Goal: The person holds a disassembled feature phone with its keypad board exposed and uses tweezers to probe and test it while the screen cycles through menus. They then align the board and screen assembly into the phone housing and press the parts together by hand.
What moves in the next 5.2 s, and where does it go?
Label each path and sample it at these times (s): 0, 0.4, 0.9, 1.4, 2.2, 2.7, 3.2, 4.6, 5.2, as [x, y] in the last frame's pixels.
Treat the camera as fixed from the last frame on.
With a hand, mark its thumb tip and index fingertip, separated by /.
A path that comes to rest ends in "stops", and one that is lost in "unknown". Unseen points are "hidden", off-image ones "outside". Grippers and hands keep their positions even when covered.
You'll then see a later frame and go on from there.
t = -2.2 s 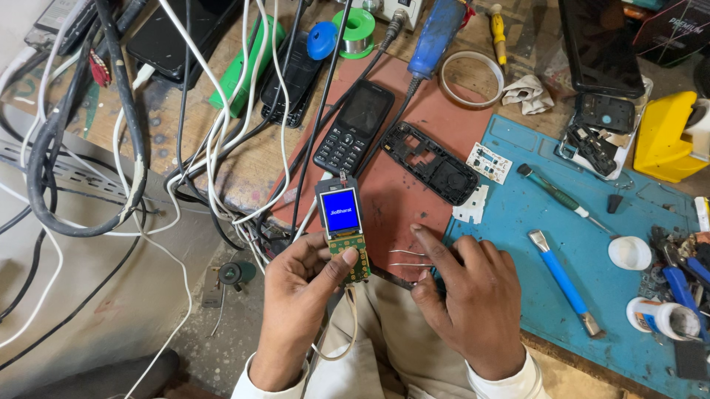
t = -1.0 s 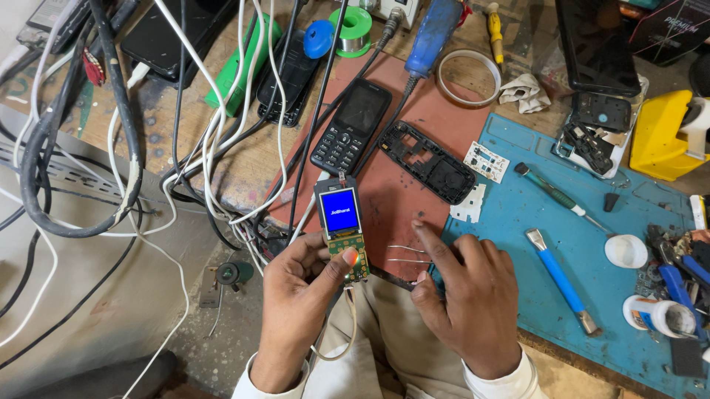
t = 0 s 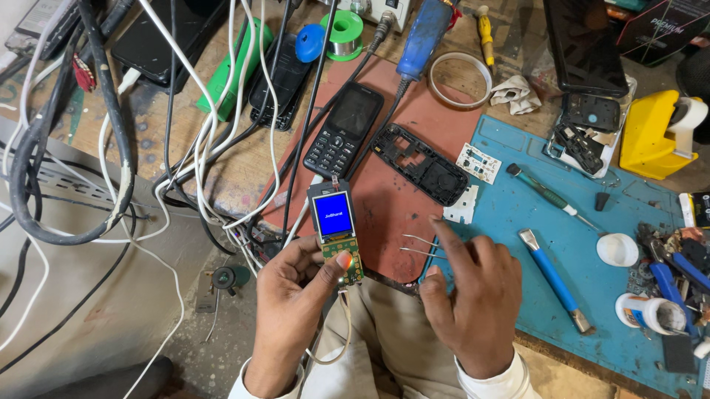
curved metal tweezers: [439, 252] [483, 254] [479, 252] [458, 249] [439, 264] [437, 266] [437, 265] [391, 271] [394, 263]
right hand: [432, 267]/[437, 224] [486, 271]/[483, 226] [470, 257]/[481, 238] [448, 256]/[464, 237] [427, 271]/[446, 253] [427, 274]/[446, 256] [429, 274]/[445, 256] [401, 280]/[399, 261] [402, 277]/[402, 255]

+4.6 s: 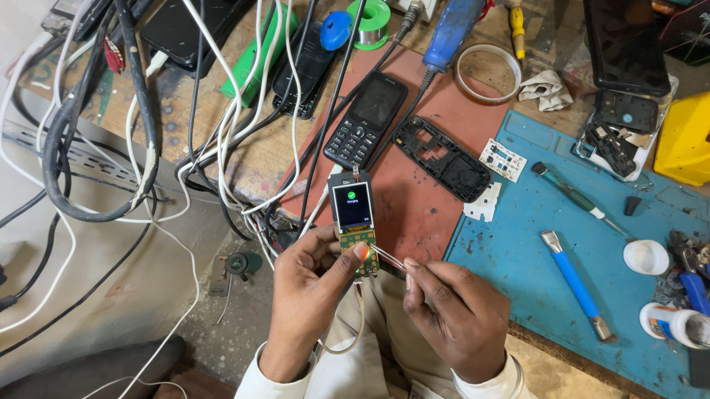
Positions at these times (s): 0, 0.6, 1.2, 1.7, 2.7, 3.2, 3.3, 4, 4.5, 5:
curved metal tweezers: [404, 267] [407, 259] [403, 259] [405, 269] [405, 270] [404, 269] [404, 269] [405, 270] [404, 269] [420, 270]
right hand: [413, 277]/[412, 258] [415, 274]/[416, 251] [405, 273]/[409, 250] [411, 274]/[413, 259] [412, 276]/[416, 262] [411, 276]/[414, 262] [412, 276]/[413, 262] [411, 276]/[413, 262] [410, 277]/[413, 261] [420, 277]/[431, 260]

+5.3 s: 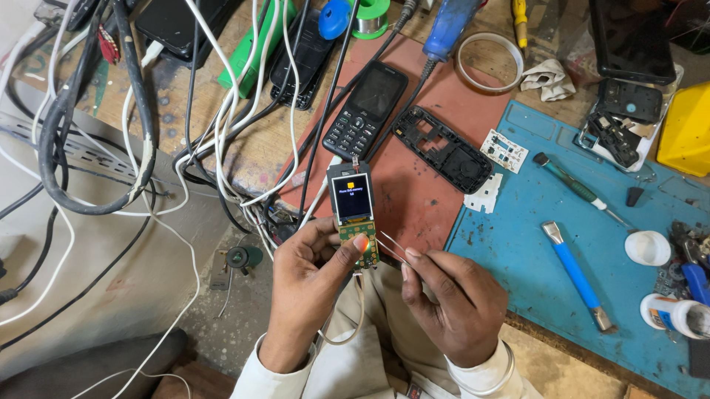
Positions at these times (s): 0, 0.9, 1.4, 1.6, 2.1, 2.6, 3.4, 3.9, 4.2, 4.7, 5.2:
curved metal tweezers: [406, 257] [398, 256] [402, 250] [396, 247] [396, 258] [391, 262] [392, 260] [392, 260] [392, 261] [388, 253] [388, 251]
right hand: [408, 268]/[412, 251] [399, 273]/[401, 251] [404, 267]/[406, 245] [399, 265]/[400, 242] [400, 270]/[402, 253] [396, 275]/[396, 258] [394, 279]/[396, 256] [393, 276]/[396, 256] [394, 277]/[396, 256] [390, 271]/[392, 250] [392, 271]/[391, 246]

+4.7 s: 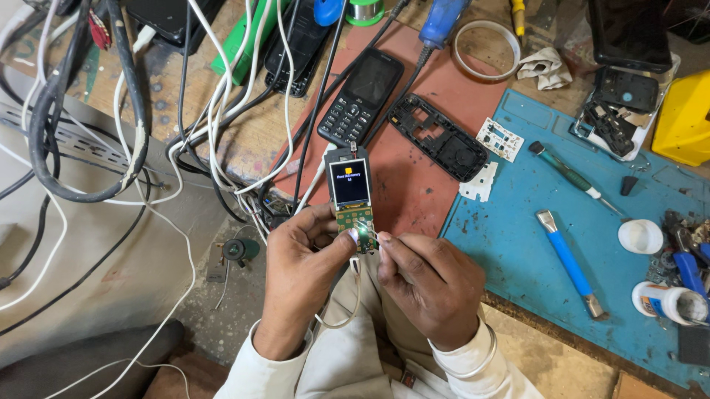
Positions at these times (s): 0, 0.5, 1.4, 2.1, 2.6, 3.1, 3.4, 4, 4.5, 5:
curved metal tweezers: [380, 237] [380, 236] [392, 242] [395, 243] stops
right hand: [383, 256]/[385, 234] [385, 256]/[383, 230] [395, 252]/[398, 238] stops

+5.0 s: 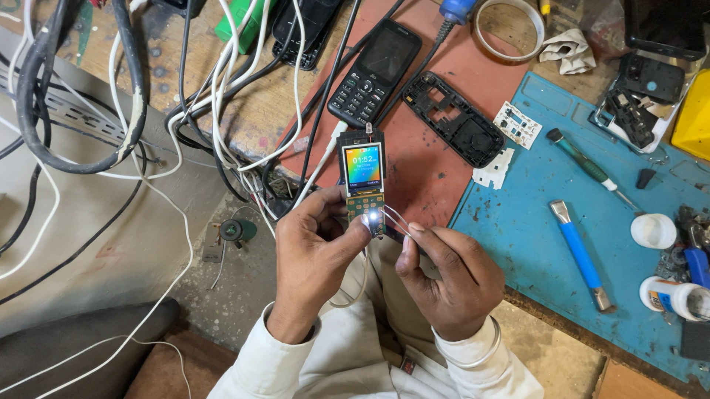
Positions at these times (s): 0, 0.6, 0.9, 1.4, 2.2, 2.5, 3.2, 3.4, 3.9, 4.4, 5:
feature phone circuit board with screen: [364, 187] [365, 187] [364, 187] [364, 186] [364, 188] [364, 186] [364, 187] [364, 188] [354, 193] stops
curved metal tweezers: [408, 229] [408, 228] [408, 228] [409, 228] [417, 228] [440, 197] [433, 207] stops
left hand: [371, 220]/[364, 195] [372, 219]/[364, 195] [370, 220]/[364, 194] [371, 220]/[365, 194] [372, 220]/[364, 194] [371, 221]/[364, 194] [369, 222]/[364, 196] [370, 223]/[364, 197] [361, 226]/[355, 198] stops
right hand: [406, 239]/[418, 225] [408, 237]/[417, 226] [407, 236]/[417, 225] [408, 236]/[418, 223] [417, 234]/[428, 217] [441, 218]/[451, 188] [706, 379]/outside outside [686, 338]/outside [645, 320]/outside [642, 311]/outside

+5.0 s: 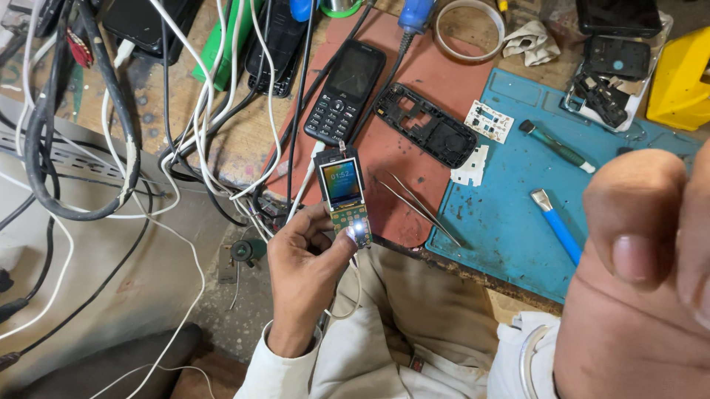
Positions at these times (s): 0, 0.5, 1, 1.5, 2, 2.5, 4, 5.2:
right hand: [593, 297]/[651, 144] [571, 172]/[640, 94] unknown

